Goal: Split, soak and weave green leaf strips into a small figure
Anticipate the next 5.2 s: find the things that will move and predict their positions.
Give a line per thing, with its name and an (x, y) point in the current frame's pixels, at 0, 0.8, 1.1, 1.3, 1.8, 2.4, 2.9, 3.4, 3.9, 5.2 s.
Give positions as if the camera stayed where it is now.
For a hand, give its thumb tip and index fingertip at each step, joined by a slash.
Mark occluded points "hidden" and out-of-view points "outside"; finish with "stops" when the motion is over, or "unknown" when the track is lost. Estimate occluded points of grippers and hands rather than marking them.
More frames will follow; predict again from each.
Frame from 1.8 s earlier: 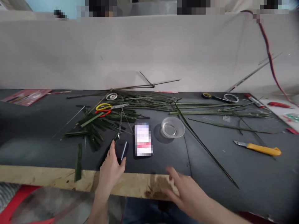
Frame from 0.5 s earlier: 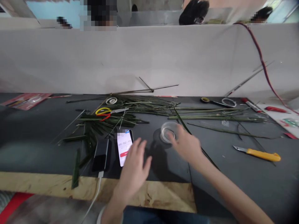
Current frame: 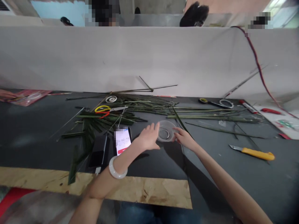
clear plastic bowl: (166, 131) (167, 136) (168, 135) (169, 131) (160, 114) stops
long green leaf strip: (183, 127) (194, 143) (201, 133) (204, 132) (204, 129) (191, 123) (168, 125) (174, 117) (168, 121) (167, 126)
long green leaf strip: hidden hidden hidden hidden hidden hidden (155, 118) (167, 126) (164, 120) (177, 135)
left hand: (159, 150)/(160, 124) (162, 150)/(163, 122) (165, 151)/(170, 122) (165, 143)/(169, 118) (159, 124)/(160, 104) (161, 126)/(158, 121) (163, 125)/(163, 124) (157, 118)/(157, 117) (155, 111)/(154, 110) (155, 111)/(153, 112)
right hand: (174, 134)/(171, 129) (188, 134)/(188, 134) (194, 131)/(192, 131) (199, 128)/(196, 128) (200, 127)/(196, 126) (187, 123)/(184, 123) (166, 126)/(166, 126) (177, 121)/(176, 120) (170, 125)/(171, 124) (173, 132)/(166, 130)

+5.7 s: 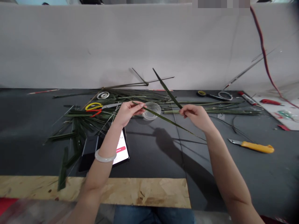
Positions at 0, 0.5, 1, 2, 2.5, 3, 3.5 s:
long green leaf strip: (180, 107) (169, 116) (166, 117) (163, 115) (158, 116) (158, 119) (159, 108)
long green leaf strip: (166, 119) (167, 118) (164, 118) (167, 142) stops
left hand: (145, 104)/(145, 105) (147, 105)/(146, 103) (155, 111)/(153, 113) (163, 118)/(158, 126) (159, 111)/(152, 106) (157, 117)/(159, 112) (147, 103)/(147, 97)
right hand: (182, 114)/(178, 114) (170, 119)/(170, 122) (166, 120)/(166, 123) (167, 117)/(166, 118) (161, 126)/(161, 122) (161, 128)/(160, 125) (165, 114)/(159, 113)

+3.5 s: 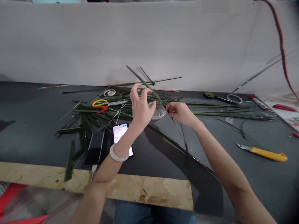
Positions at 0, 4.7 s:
long green leaf strip: (165, 108) (158, 123)
left hand: (154, 102)/(155, 95) (157, 106)/(154, 104)
right hand: (172, 114)/(165, 112) (154, 110)/(156, 107)

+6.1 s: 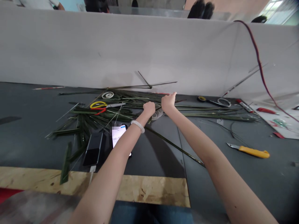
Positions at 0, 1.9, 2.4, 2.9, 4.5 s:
left hand: (155, 110)/(152, 108) (161, 108)/(158, 105) unknown
right hand: (163, 102)/(163, 102) (158, 109)/(159, 108) (159, 112)/(161, 108) (163, 115)/(165, 112) (164, 110)/(163, 110)

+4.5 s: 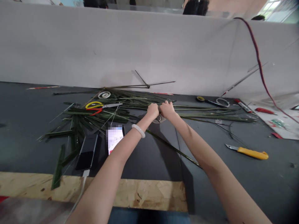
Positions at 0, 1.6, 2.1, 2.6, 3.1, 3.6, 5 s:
smartphone with lit timer screen: (115, 141) (115, 141) (115, 141) (115, 141) (115, 141) (115, 141) (103, 151)
long green leaf strip: (160, 111) (162, 110) (172, 124) (178, 129) (185, 135) (198, 142) (183, 136)
right hand: (162, 111)/(161, 111) (166, 103)/(164, 103) (170, 101)/(168, 101) (174, 99)/(172, 100) (182, 100)/(181, 101) (188, 111)/(187, 111) (113, 152)/(115, 148)

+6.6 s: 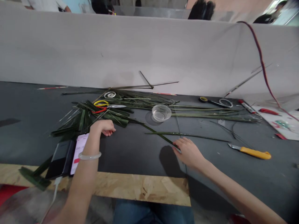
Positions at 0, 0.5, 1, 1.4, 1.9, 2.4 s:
long green leaf strip: (173, 144) (171, 138) (169, 136) (165, 133) (171, 133) (171, 133)
left hand: (117, 131)/(112, 132) (125, 110)/(124, 106) unknown
right hand: (174, 147)/(173, 145) (174, 140)/(169, 137) (170, 137)/(165, 137) (166, 132)/(161, 129) (179, 136)/(176, 135) unknown

